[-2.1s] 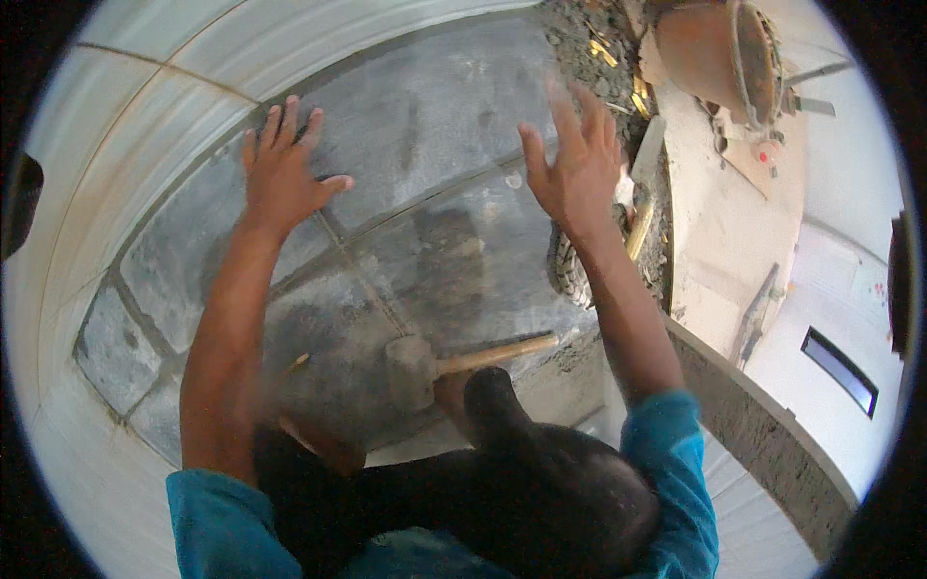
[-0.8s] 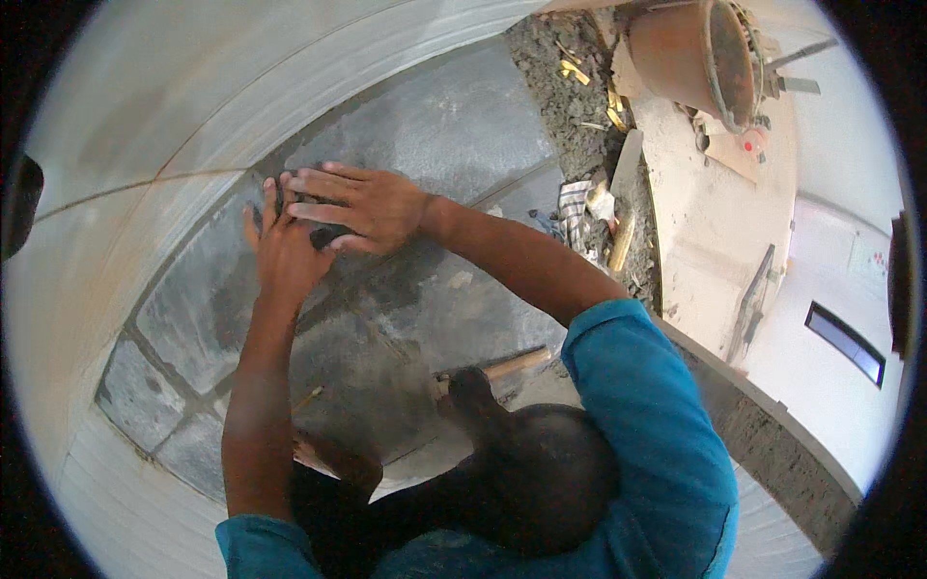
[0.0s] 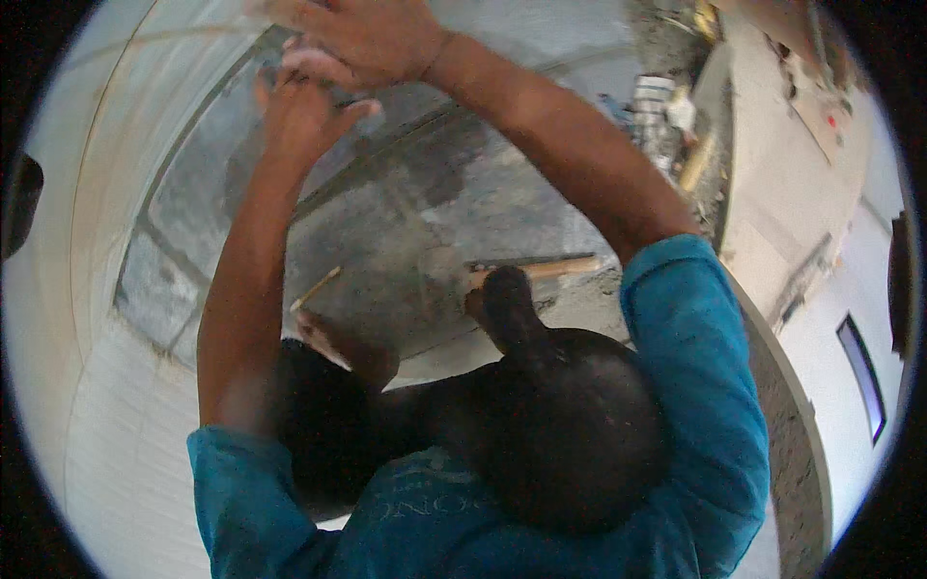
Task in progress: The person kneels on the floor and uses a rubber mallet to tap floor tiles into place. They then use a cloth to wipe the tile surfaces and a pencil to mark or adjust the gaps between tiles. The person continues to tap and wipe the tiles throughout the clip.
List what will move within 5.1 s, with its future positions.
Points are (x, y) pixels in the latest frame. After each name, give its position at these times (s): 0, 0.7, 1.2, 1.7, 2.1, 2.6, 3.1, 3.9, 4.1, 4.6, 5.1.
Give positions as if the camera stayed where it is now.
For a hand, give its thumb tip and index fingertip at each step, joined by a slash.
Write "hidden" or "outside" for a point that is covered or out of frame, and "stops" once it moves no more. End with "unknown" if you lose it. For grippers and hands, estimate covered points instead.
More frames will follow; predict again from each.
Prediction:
rubber mallet with wooden handle: (463, 278) (463, 278) (463, 278) (463, 278) (474, 274) (388, 222) (364, 192) (435, 291) stops
striped cloth rag: (649, 116) (649, 116) (644, 134) (513, 154) (544, 164) stops
metal trowel with wooden handle: (705, 113) (705, 113) (705, 113) (705, 113) (705, 113) (705, 113) (705, 113) (705, 113) (717, 101) (782, 118) (305, 281)
left hand: (361, 110)/(337, 62) (362, 98)/(342, 40) (354, 89)/(340, 43) (296, 169)/(288, 120) (298, 141)/(284, 91) (289, 99)/(264, 70) (286, 100)/(271, 69) (278, 98)/(257, 68) (276, 92)/(255, 63) (257, 137)/(249, 86) (261, 163)/(247, 94)
right hand: (306, 72)/(276, 16) (362, 118)/(344, 65) (626, 137)/(646, 117) (500, 180)/(494, 156) (504, 287)/(494, 253) (433, 249)/(416, 215) (392, 183)/(385, 157) (525, 225)/(529, 198) (697, 131)/(728, 130) (705, 150)/(730, 142) (373, 295)/(365, 267)

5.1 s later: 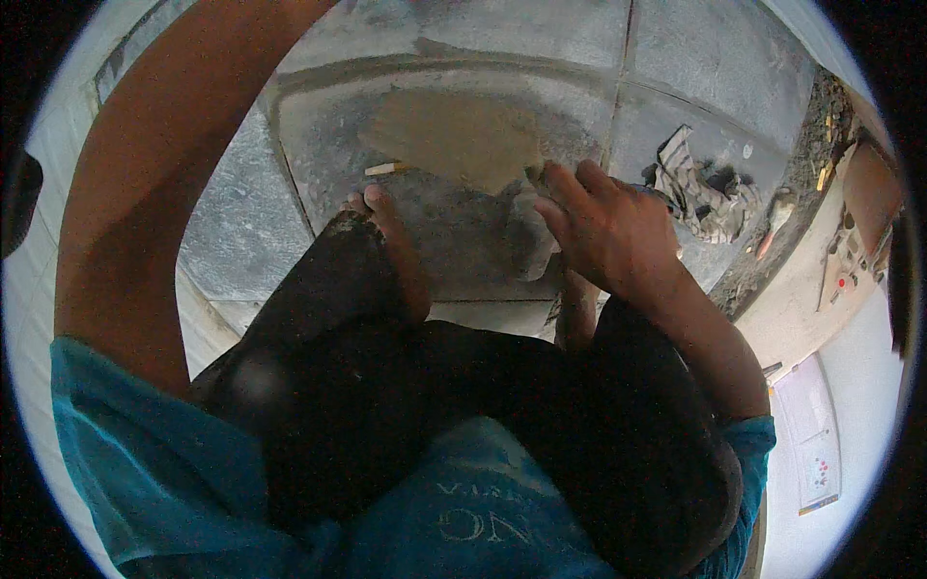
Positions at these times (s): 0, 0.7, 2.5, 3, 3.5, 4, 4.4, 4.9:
metal trowel with wooden handle: (471, 142) (323, 116) (821, 280) (625, 147) (485, 88) (617, 105) (692, 143) (648, 111)
right hand: (548, 211)/(555, 175) (405, 179)/(416, 143) (792, 302)/(798, 298) (665, 226)/(673, 200) (553, 166)/(565, 134) (673, 187)/(685, 164) (728, 226)/(737, 205) (695, 194)/(706, 174)

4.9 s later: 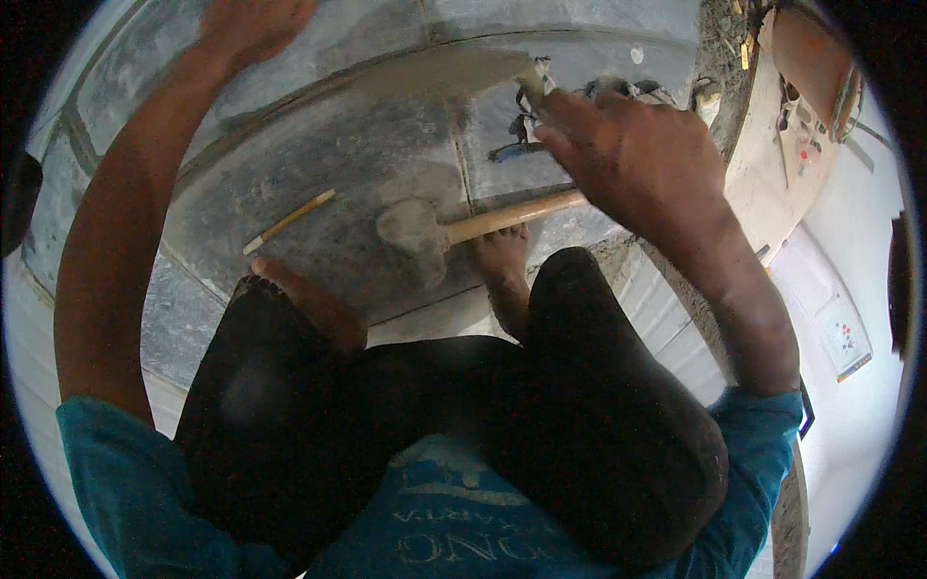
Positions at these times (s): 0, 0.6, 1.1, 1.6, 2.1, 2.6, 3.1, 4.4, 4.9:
metal trowel with wooden handle: (461, 72) (493, 70) (581, 64) (527, 57) (750, 152) (855, 204) (751, 44) hidden hidden
right hand: (564, 138)/(575, 107) (584, 144)/(595, 113) (636, 147)/(649, 125) (605, 119)/(618, 96) (715, 191)/(720, 188) (794, 213)/(801, 213) (744, 138)/(757, 116) outside outside

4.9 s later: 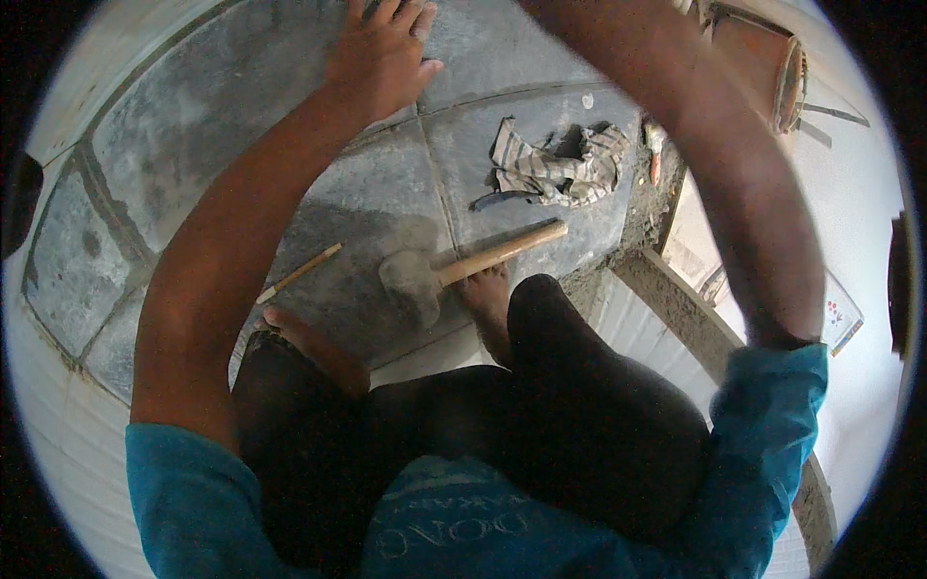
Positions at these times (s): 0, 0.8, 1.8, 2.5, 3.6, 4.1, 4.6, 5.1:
striped cloth rag: (556, 166) (556, 166) (556, 166) (581, 132) (504, 146) (442, 157) (407, 157) (402, 135)
left hand: (433, 64)/(428, 7) (428, 65)/(420, 12) (399, 66)/(406, 14) (408, 59)/(413, 5) (411, 53)/(417, 3) (411, 48)/(418, 5) (399, 28)/outside (279, 300)/(266, 261)
right hand: outside outside (621, 223)/(624, 229) (548, 112)/(549, 85) (452, 137)/(440, 108) (381, 176)/(365, 136) (376, 147)/(366, 107) (449, 158)/(416, 126)

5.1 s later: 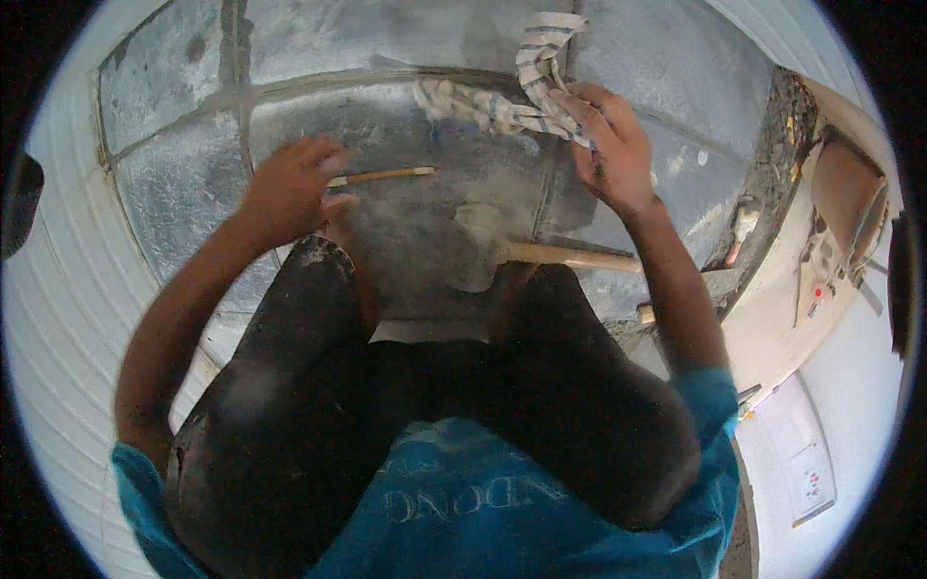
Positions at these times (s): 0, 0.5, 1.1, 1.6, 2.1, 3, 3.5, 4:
striped cloth rag: (539, 98) (436, 91) (259, 100) (123, 134) (324, 91) (248, 90) (481, 70) (273, 97)
yellow pencil: (380, 175) (337, 184) (187, 149) (80, 207) (113, 147) (122, 155) (126, 136) (123, 130)
left hand: (342, 195)/(352, 151) (312, 206)/(308, 190) (205, 172)/(200, 168) (106, 196)/(107, 197) (138, 145)/(137, 149) (138, 154)/(143, 156) (143, 138)/(144, 139) (145, 130)/(145, 133)
right hand: (568, 142)/(555, 97) (504, 121)/(472, 97) (302, 122)/(285, 111) (187, 129)/(161, 119) (351, 131)/(348, 98) (255, 124)/(247, 105) (497, 98)/(490, 66) (306, 112)/(306, 92)

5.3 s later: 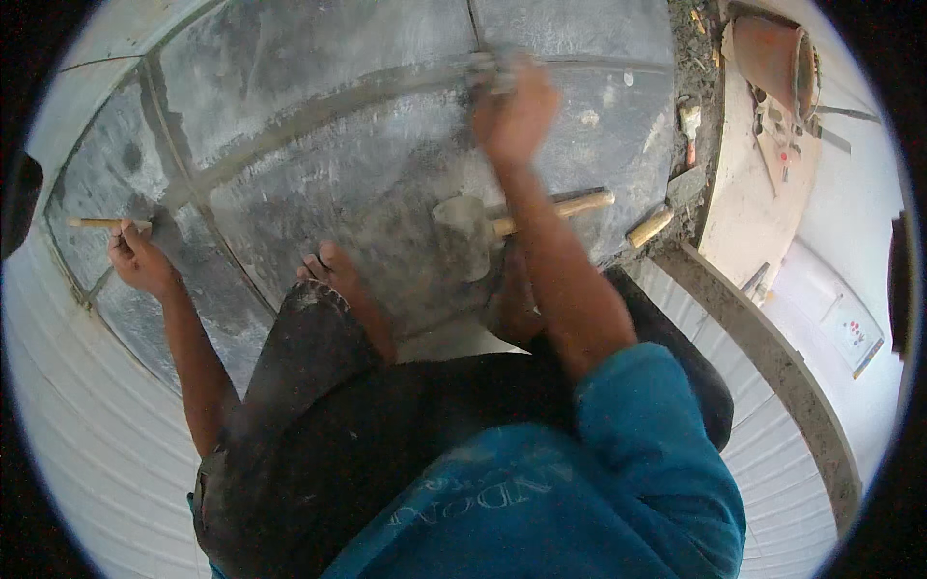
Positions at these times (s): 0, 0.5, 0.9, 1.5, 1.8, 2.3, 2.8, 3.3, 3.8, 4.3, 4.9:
rubber mallet with wooden handle: (485, 230) (485, 230) (485, 230) (485, 230) (485, 230) (468, 234) (550, 174) (500, 166) (492, 176) (557, 135) (748, 116)
striped cloth rag: (492, 72) (535, 71) (215, 168) (616, 83) (666, 139) (675, 144) stops
yellow pencil: (110, 223) (104, 234) (84, 251) (167, 170) (335, 186) (358, 211) stops
left hand: (126, 220)/(126, 223) (118, 229)/(122, 230) (100, 243)/(100, 241) (176, 187)/(168, 181) (301, 214)/(296, 194) (511, 11)/outside outside (352, 71)/(269, 5) (357, 67)/outside (438, 25)/outside (572, 41)/outside
right hand: (463, 93)/(476, 56) (524, 89)/(533, 55) (220, 199)/(220, 169) (616, 97)/(627, 71) (662, 155)/(666, 123) (499, 249)/(478, 219) (554, 216)/(559, 188) (522, 203)/(519, 171) (510, 213)/(510, 181) (551, 177)/(550, 158) (718, 116)/(714, 116)

